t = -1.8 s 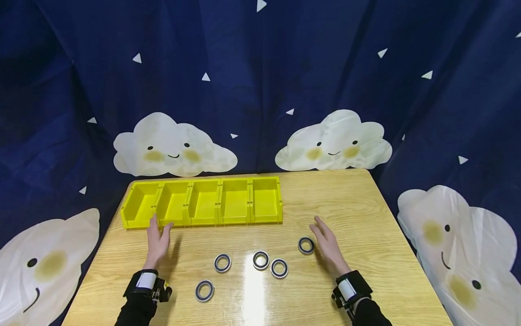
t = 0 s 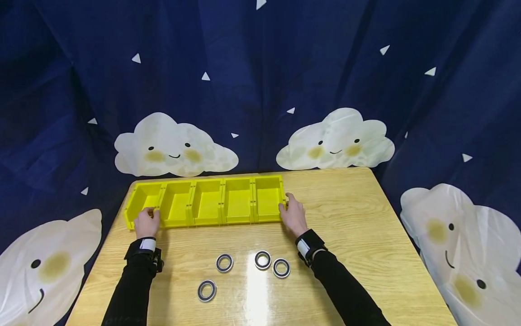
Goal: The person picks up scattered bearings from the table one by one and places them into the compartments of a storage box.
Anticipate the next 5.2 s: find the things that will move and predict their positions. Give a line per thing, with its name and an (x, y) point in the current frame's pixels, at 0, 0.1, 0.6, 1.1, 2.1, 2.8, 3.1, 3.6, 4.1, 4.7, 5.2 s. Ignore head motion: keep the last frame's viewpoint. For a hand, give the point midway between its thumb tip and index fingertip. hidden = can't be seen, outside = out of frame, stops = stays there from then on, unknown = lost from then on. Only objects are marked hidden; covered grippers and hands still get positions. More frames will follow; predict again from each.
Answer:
yellow five-compartment storage box: (208, 202) (209, 202) (215, 202) (225, 203) (252, 206) (257, 208) stops
left hand: (157, 210) (158, 210) (165, 211) (177, 215) (205, 219) (211, 218) (201, 211) (183, 206) (184, 211) stops
right hand: (285, 198) (286, 197) (292, 197) (304, 197) (333, 201) (340, 203) (340, 203) (341, 203) (342, 203) (322, 229) (305, 246)

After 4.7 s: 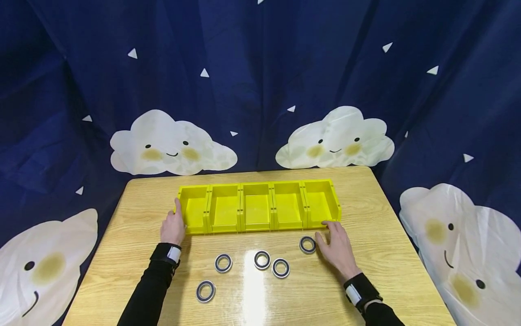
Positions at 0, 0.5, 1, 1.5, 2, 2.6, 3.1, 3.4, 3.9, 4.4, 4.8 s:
black and silver bearing: (308, 244) (308, 244) (307, 245) (306, 246) (305, 246) (314, 239) (323, 225) (325, 215) (323, 209) (319, 204) (317, 204)
right hand: (322, 229) (305, 246) (303, 246) (303, 245) (302, 245) (309, 238) (317, 224) (319, 214) (318, 206) (314, 203) (313, 202)

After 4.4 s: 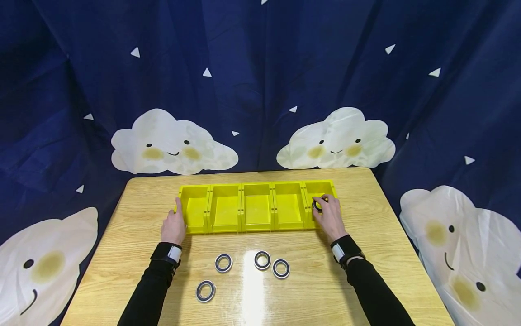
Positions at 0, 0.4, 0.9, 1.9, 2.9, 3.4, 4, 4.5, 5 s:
right hand: (315, 203) (314, 203) (314, 205) (313, 206) (320, 206) (303, 226) (285, 245) (282, 250) (276, 257)

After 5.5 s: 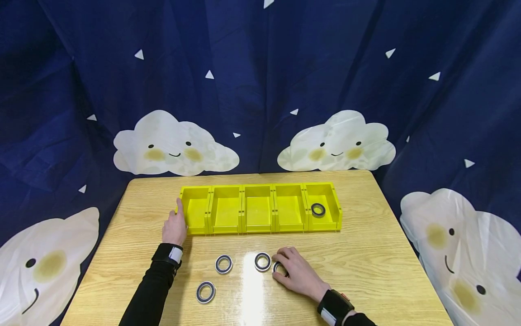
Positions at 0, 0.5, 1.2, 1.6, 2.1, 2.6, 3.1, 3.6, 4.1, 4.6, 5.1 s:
black and silver bearing: (281, 270) (280, 270) (281, 271) (281, 270) (287, 241) (290, 219) (290, 210) (288, 205) (288, 207) (286, 209) (286, 212)
left hand: (184, 210) (185, 211) (210, 199) (217, 202) stops
right hand: (275, 265) (275, 271) (275, 270) (277, 270) (282, 241) (286, 218) (286, 208) (285, 203) (284, 205) (282, 209) (284, 215)

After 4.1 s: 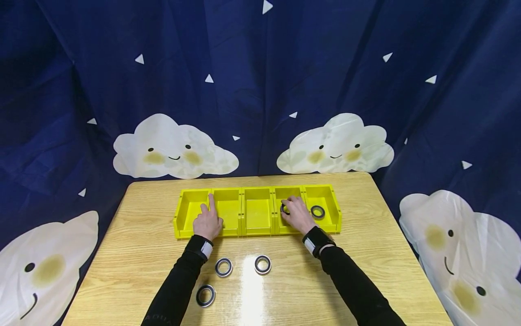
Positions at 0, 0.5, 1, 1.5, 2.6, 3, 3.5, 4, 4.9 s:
left hand: (217, 205) (218, 206) (217, 206) (217, 206) (222, 205) (247, 219) (272, 259) (273, 266) (271, 267)
right hand: (284, 207) (282, 212) (284, 217) (282, 213) (300, 198) (302, 198) stops

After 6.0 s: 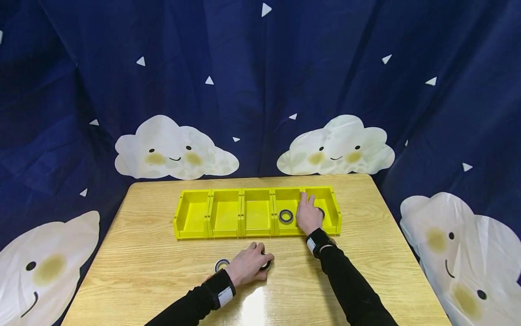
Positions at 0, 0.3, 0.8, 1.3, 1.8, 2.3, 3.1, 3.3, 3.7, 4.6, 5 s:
black and silver bearing: (264, 264) (264, 259) (261, 243) (260, 229) (259, 221) (260, 216) hidden hidden hidden (258, 217) (258, 217)
left hand: (271, 267) (272, 261) (269, 245) (269, 232) (266, 221) (265, 215) (266, 216) (265, 217) (266, 216) (249, 228) (236, 242)

